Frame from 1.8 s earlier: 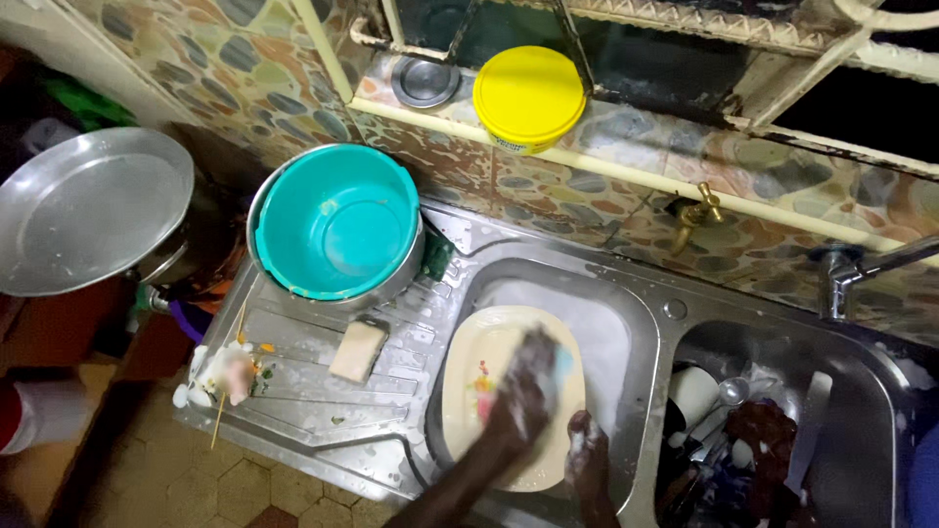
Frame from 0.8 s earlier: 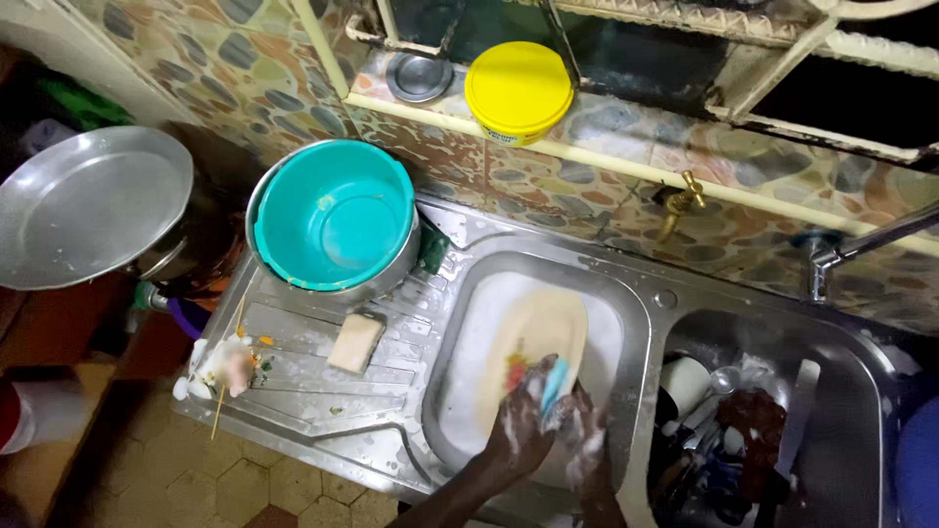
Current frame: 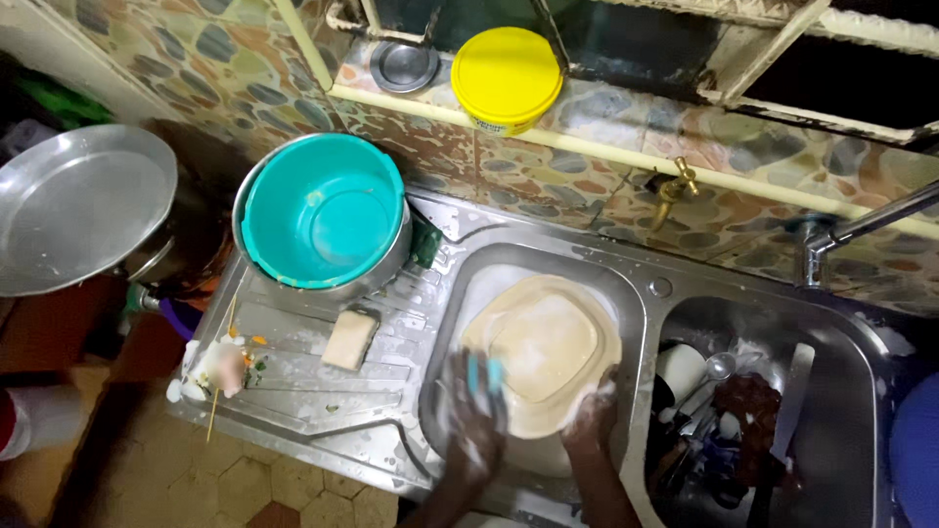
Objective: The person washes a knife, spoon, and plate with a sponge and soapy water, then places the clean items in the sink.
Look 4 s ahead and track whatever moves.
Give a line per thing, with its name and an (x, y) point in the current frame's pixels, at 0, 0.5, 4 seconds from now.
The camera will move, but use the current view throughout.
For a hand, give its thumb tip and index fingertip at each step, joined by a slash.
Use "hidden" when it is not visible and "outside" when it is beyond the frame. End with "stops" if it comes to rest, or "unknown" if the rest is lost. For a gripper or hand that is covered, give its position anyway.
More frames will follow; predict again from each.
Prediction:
cream plate with flower print: (540, 355) (511, 397) (539, 356)
blue sponge: (486, 375) (540, 326) (496, 362)
left hand: (453, 399)/(459, 355) (504, 321)/(519, 293) (522, 371)/(502, 354)
right hand: (605, 378)/(595, 368) (577, 376)/(570, 409) (566, 374)/(569, 355)

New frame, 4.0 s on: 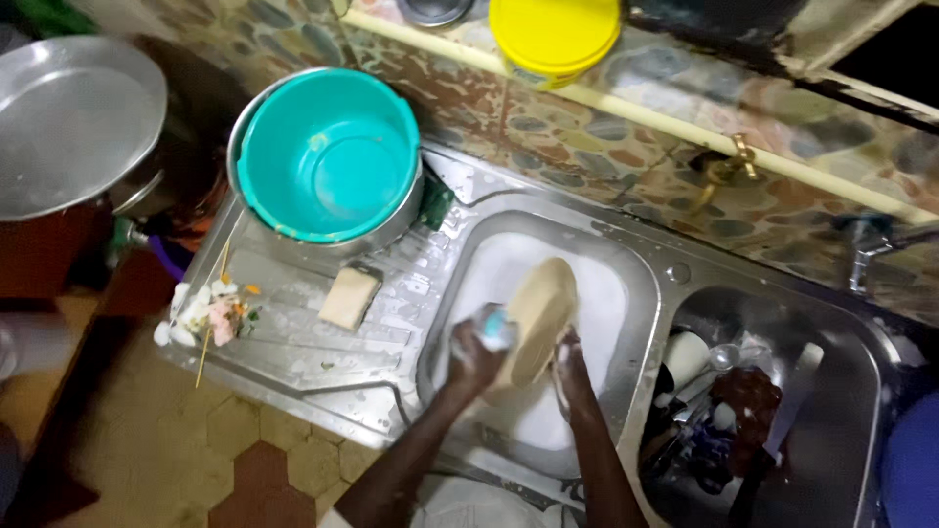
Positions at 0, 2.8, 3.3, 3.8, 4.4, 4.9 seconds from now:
cream plate with flower print: (537, 323) (508, 333) (553, 288) (534, 331) (532, 322) (499, 320)
blue sponge: (494, 327) (362, 351) stops
left hand: (520, 337)/(501, 318) (559, 346)/(573, 313) (541, 395)/(583, 355) (493, 288)/(495, 267) (480, 329)/(473, 321) (473, 336)/(465, 336)
right hand: (562, 343)/(567, 324) (572, 364)/(565, 367) (587, 350)/(587, 339) (579, 356)/(570, 350) (571, 325)/(602, 323) (499, 348)/(515, 332)

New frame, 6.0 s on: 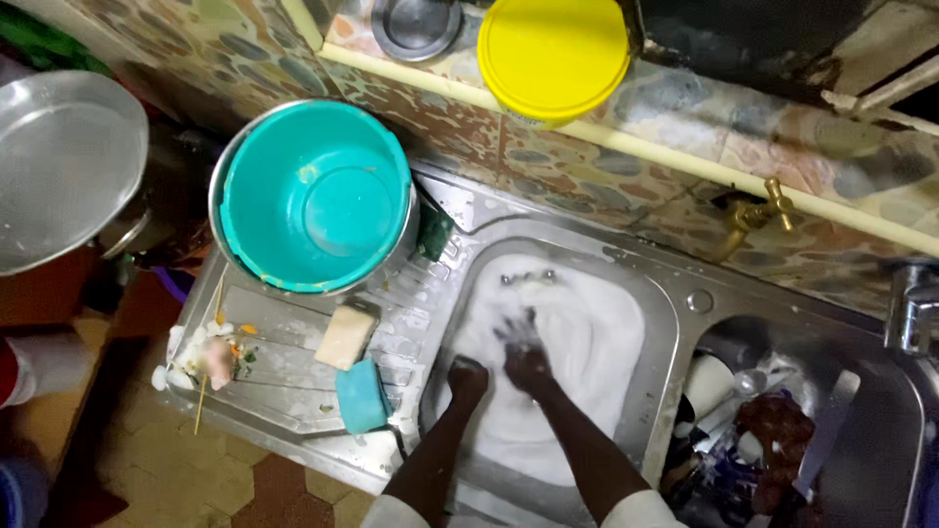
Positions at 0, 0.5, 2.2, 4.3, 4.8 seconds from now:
cream plate with flower print: hidden hidden (492, 360) (596, 340) (577, 346)
left hand: (481, 359)/(469, 351) (480, 329)/(475, 334) (451, 370)/(429, 340) (498, 350)/(516, 290) (542, 338)/(515, 294)
right hand: (504, 341)/(493, 325) (535, 311)/(525, 297) (572, 276)/(548, 281) (633, 385)/(686, 367) (671, 378)/(647, 374)

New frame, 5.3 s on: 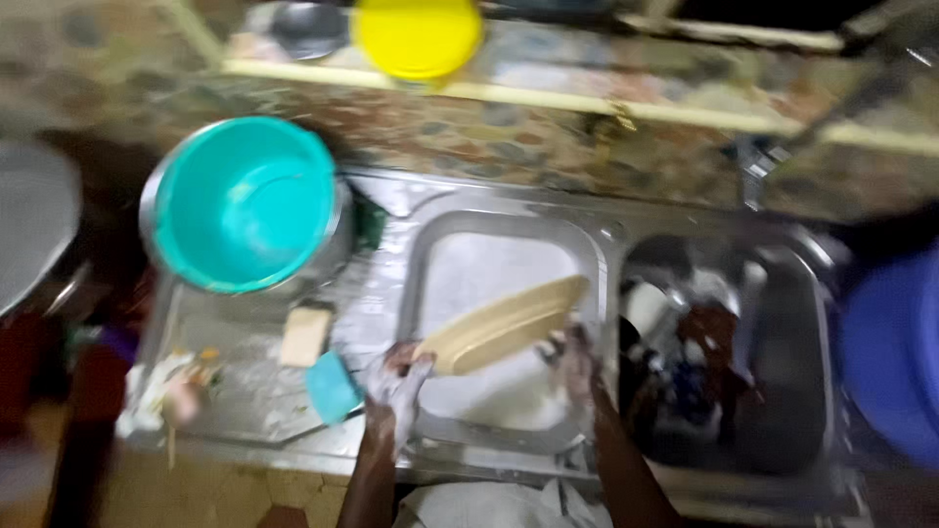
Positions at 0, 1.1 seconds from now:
cream plate with flower print: (502, 326) (778, 349)
left hand: (425, 352)/(422, 343) (414, 391)/(430, 383)
right hand: (571, 320)/(572, 322) (794, 373)/(776, 350)

